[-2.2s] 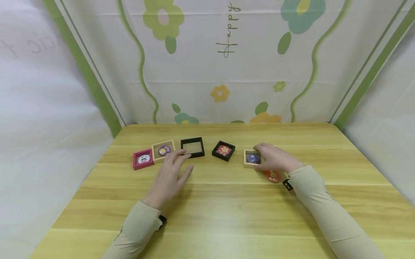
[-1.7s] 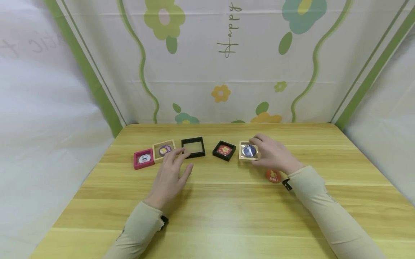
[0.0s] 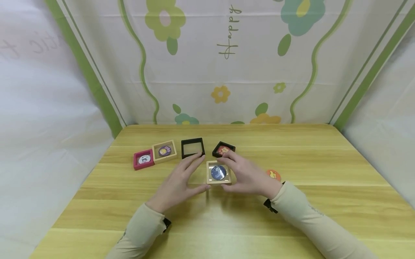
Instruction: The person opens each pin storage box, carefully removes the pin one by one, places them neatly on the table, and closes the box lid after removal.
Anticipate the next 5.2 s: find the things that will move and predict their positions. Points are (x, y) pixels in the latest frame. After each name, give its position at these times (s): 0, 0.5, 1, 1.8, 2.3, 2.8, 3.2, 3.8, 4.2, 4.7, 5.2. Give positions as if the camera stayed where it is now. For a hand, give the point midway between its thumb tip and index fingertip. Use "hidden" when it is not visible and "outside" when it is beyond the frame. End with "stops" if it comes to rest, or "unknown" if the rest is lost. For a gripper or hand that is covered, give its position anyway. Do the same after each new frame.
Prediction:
small cream pin box: (219, 173) (215, 180) (211, 175) stops
round blue pin: (219, 173) (215, 179) (211, 173) (210, 173) (209, 169) (209, 169) hidden hidden hidden (210, 171) (209, 171)
right hand: (219, 174) (215, 181) (212, 174) (212, 174) (213, 169) (214, 166) (213, 168) stops

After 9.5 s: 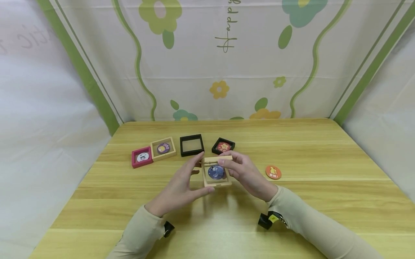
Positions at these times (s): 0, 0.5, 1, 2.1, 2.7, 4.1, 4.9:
small cream pin box: (217, 171) (218, 171) (218, 170) (217, 171) (216, 172) (220, 168) (225, 164)
left hand: (209, 171) (210, 172) (210, 172) (202, 168) (204, 175) (220, 174) (221, 167)
right hand: (218, 161) (220, 156) (221, 157) (222, 157) (220, 161) (223, 156) (228, 152)

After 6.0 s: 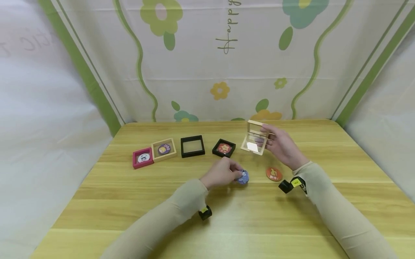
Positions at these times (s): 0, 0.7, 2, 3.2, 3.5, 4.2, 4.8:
round blue pin: (242, 177) (255, 176) (259, 174) stops
left hand: (243, 176) (255, 175) (254, 165) (217, 156) (216, 157) (219, 162) (218, 161)
right hand: (263, 128) (265, 128) (266, 127) (266, 128) (264, 128) (259, 134) (257, 137)

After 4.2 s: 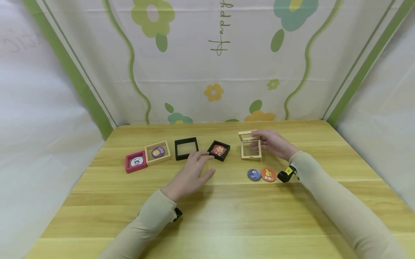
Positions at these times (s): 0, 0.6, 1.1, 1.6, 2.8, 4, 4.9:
left hand: (214, 164) (213, 163) (212, 161) (212, 163) (213, 165) (214, 172) (212, 172)
right hand: (253, 135) (252, 138) (253, 138) (253, 140) (254, 150) stops

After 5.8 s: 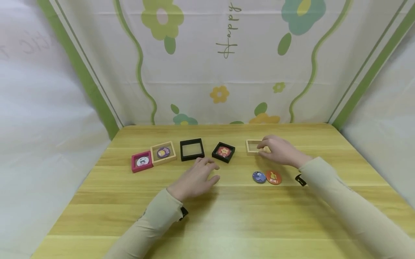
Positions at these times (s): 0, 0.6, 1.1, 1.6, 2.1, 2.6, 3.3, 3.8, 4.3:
left hand: (219, 174) (220, 151) (227, 151) (226, 151) (228, 152) (230, 152) (231, 151) stops
right hand: (258, 152) (268, 149) (266, 156) stops

